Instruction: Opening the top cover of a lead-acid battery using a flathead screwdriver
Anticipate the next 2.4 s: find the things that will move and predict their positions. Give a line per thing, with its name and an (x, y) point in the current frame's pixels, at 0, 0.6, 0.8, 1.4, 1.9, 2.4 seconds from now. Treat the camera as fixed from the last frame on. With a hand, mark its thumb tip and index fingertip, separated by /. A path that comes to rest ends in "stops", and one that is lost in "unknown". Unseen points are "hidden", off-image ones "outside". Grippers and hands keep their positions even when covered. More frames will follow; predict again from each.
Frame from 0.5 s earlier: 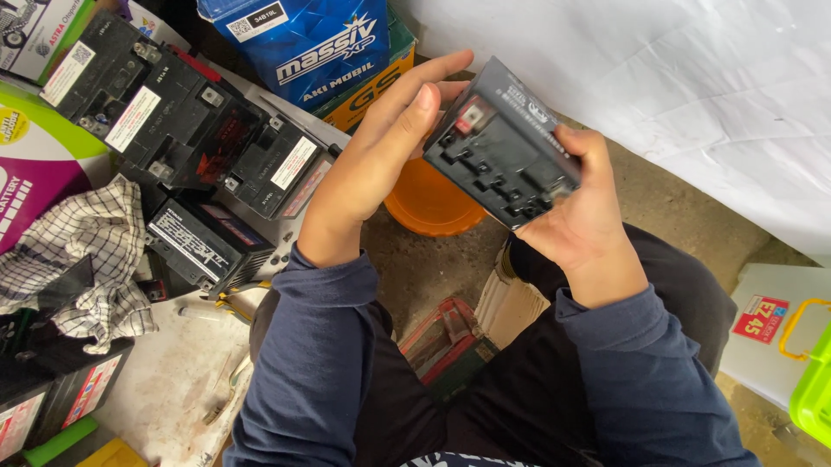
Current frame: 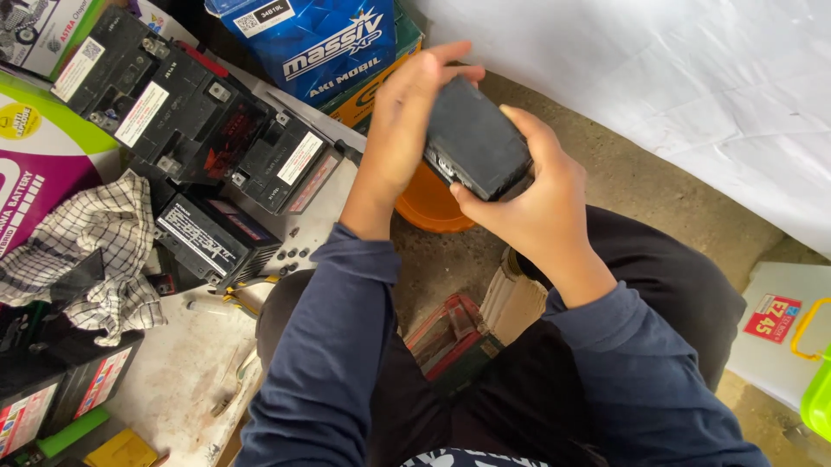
small black lead-acid battery: (475, 139) (488, 163) (478, 155) (487, 151) (485, 153) (476, 154)
left hand: (437, 71)/(468, 46) (458, 111)/(486, 98) (459, 80)/(489, 87) (454, 81)/(481, 95) (448, 82)/(482, 108) (435, 79)/(478, 100)
right hand: (468, 189)/(507, 112) (460, 206)/(526, 139) (448, 195)/(500, 120) (467, 200)/(504, 124) (469, 206)/(503, 130) (464, 203)/(498, 124)

